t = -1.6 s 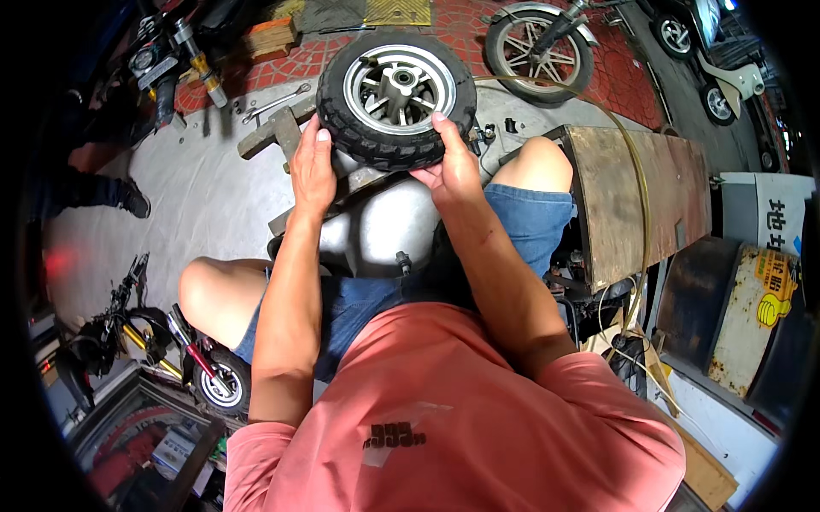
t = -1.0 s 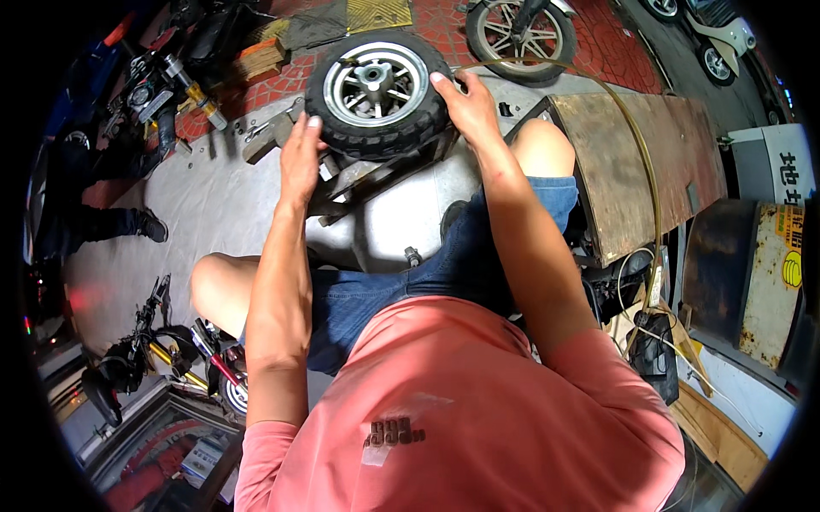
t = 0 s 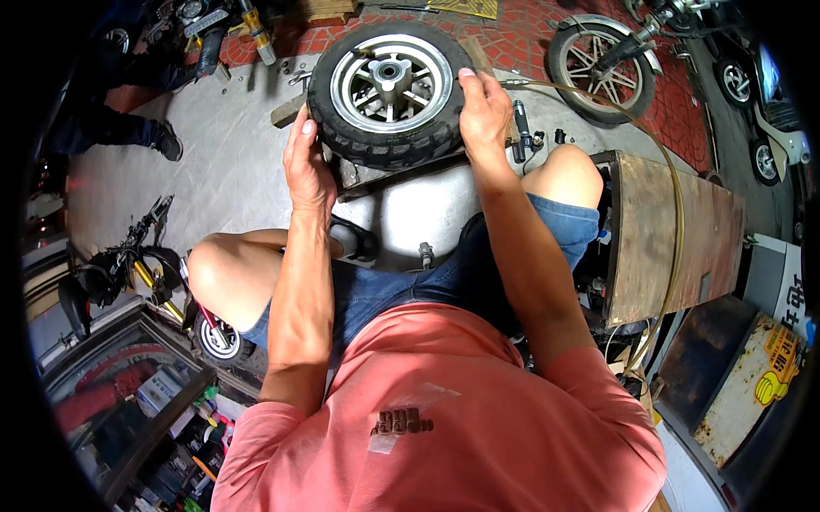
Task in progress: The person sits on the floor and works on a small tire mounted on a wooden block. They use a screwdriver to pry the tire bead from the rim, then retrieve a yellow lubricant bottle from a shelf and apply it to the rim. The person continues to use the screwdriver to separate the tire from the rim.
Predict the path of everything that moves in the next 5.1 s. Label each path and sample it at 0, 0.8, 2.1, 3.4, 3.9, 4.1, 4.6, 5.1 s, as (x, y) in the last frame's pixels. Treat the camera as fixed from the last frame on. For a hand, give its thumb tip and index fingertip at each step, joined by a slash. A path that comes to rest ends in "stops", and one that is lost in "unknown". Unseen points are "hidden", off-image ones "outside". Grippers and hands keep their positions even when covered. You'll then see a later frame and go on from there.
small black tire on silver rim: (391, 93) (351, 117) (331, 59) (490, 120) stops
left hand: (309, 122)/(320, 101) (288, 129)/(293, 125) (309, 38)/(314, 47) (619, 359)/(641, 353) (625, 375)/(640, 362) (623, 380)/(639, 364) (613, 370)/(632, 349) (627, 365)/(642, 351)
right hand: (464, 71)/(478, 71) (408, 117)/(424, 93) (549, 206)/(598, 175) (672, 423)/(667, 423) (648, 434)/(645, 426) (652, 429)/(647, 425) (589, 312)/(596, 310) (693, 403)/(697, 414)

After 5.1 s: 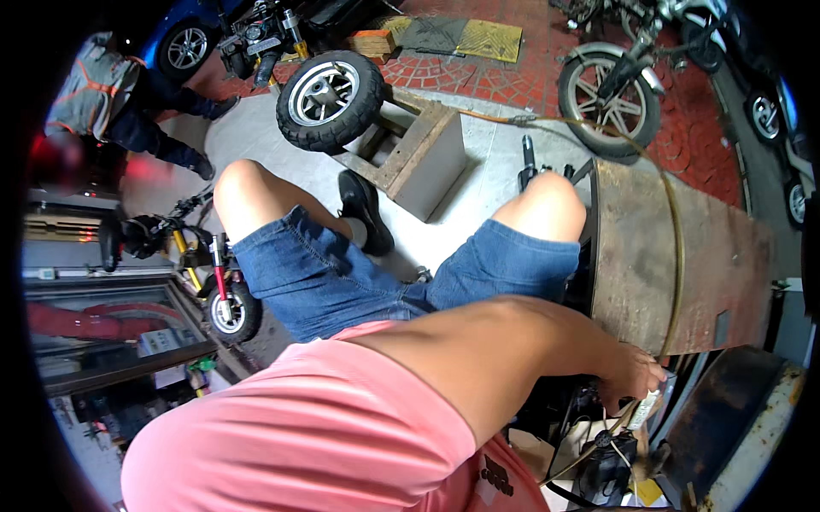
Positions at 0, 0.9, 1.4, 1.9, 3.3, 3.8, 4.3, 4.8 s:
small black tire on silver rim: (329, 100) (348, 105) (354, 111) (358, 115) (355, 126) (354, 112) (370, 85) (359, 88)
light wooden plank: hidden (415, 131) (383, 131) (358, 148) (311, 167) (326, 159) (389, 123) (381, 129)
wooden box-frame stand: (407, 151) (407, 151) (407, 151) (407, 151) (407, 151) (407, 151) (407, 151) (341, 169)
left hand: (614, 412)/(635, 398) (317, 87)/(305, 92) (313, 82)/(312, 93) (315, 85)/(312, 97) (306, 80)/(311, 93) (313, 74)/(308, 85) (331, 40)/(328, 46) (380, 194)/(374, 160)
right hand: (698, 467)/(701, 481) (498, 114)/(473, 95) (438, 110)/(409, 85) (418, 101)/(397, 62) (420, 103)/(394, 63) (403, 102)/(394, 54) (408, 149)/(432, 109) (408, 156)/(427, 118)

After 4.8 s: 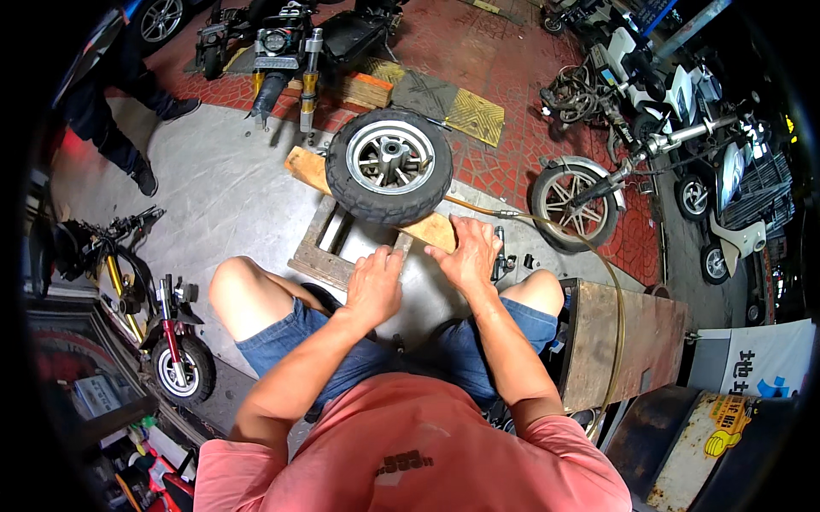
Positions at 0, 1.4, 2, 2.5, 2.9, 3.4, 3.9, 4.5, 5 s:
small black tire on silver rim: (389, 165) (372, 171) (373, 170) (371, 170) (371, 170) (372, 169) (366, 169) stops
light wooden plank: (416, 225) (387, 247) stops
wooden box-frame stand: (348, 246) (302, 227) (300, 228) (298, 227) (298, 228) (298, 229) (296, 225) (314, 243) (314, 243)
yellowish air hose with inflator nozzle: (618, 288) (618, 288) (618, 288) (618, 288) (618, 288) (618, 288) (618, 288) (618, 288) (612, 310)
left hand: (396, 285)/(397, 251) (364, 236)/(339, 233) (364, 235)/(338, 230) (364, 236)/(339, 229) (364, 235)/(339, 232) (363, 235)/(337, 233) (360, 234)/(334, 235) (352, 232)/(334, 228) (348, 231)/(332, 224)
right hand: (429, 253)/(453, 219) (413, 177)/(411, 168) (417, 178)/(413, 164) (416, 176)/(416, 168) (415, 175)/(415, 169) (415, 176)/(414, 167) (412, 174)/(413, 170) (550, 230)/(553, 227) (606, 346)/(608, 349)

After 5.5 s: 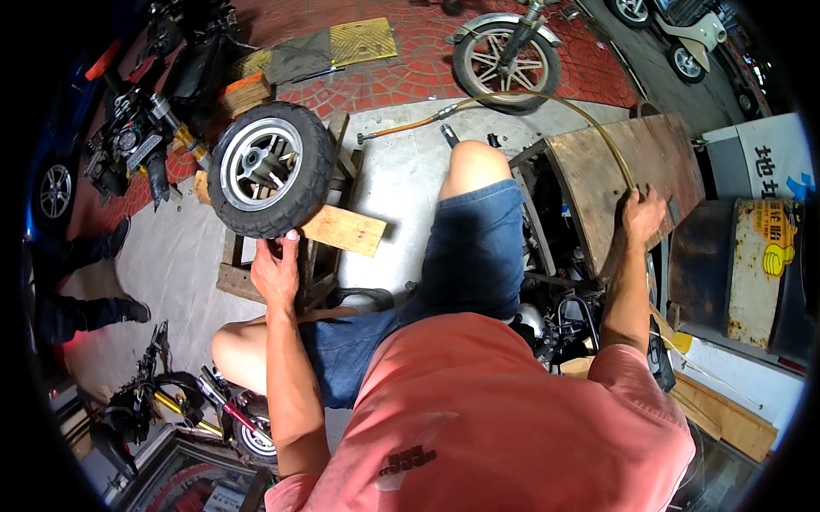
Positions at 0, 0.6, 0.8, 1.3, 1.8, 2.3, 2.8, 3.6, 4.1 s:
yellowish air hose with inflator nozzle: (605, 137) (553, 142) (427, 109) (368, 179) hidden hidden hidden hidden hidden
left hand: (292, 232)/(278, 237) (298, 229)/(282, 239) (302, 225)/(285, 236) (233, 204)/(198, 216) (238, 191)/(206, 189) (169, 252)/(181, 271) (618, 491)/(633, 460) outside (605, 471)/(609, 477)
right hand: (636, 188)/(646, 189) (563, 255)/(575, 257) (572, 306)/(576, 300) (501, 51)/(495, 10) (294, 103)/(292, 79) (325, 69)/(337, 60) (262, 87)/(294, 49) outside outside

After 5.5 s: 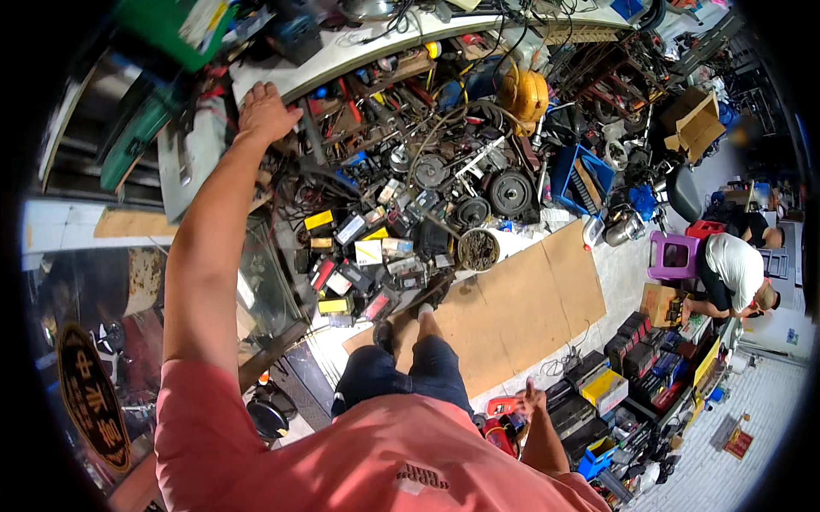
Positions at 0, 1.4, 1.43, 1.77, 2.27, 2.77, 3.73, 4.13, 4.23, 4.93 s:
left hand: (295, 110)/(269, 82) (274, 101)/(270, 70) (273, 105)/(267, 73) (315, 97)/(295, 70) (315, 91)/(294, 69) (317, 94)/(296, 70) (291, 109)/(275, 73) (280, 108)/(271, 75) stops
right hand: (529, 377)/(515, 396) (405, 73)/(409, 62) (403, 71)/(407, 63) (415, 52)/(417, 51) (400, 41)/(403, 38) (406, 37)/(408, 32) (396, 39)/(402, 27) (423, 39)/(408, 28) (409, 39)/(404, 31) (417, 52)/(418, 47)

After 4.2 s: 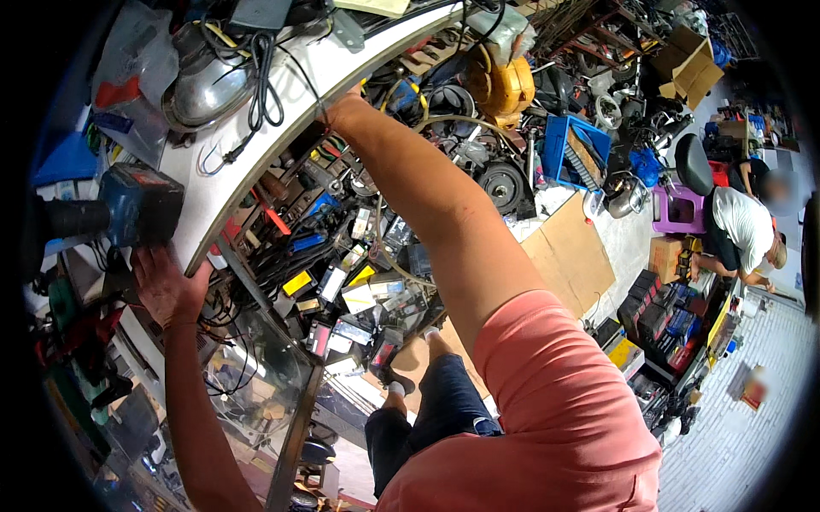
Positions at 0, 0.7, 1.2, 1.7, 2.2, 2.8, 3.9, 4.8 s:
left hand: (190, 260)/(156, 232) (194, 260)/(153, 233) (194, 260)/(150, 232) (183, 252)/(149, 230) (193, 245)/(154, 219) (191, 240)/(157, 218) (194, 241)/(157, 221) (199, 241)/(161, 222)
right hand: (316, 64)/(307, 50) (330, 85)/(332, 74) (394, 335)/(396, 337) (379, 330)/(387, 325) (511, 340)/(510, 346) (469, 319)/(474, 320) (450, 312)/(453, 313) (470, 320)/(465, 321)

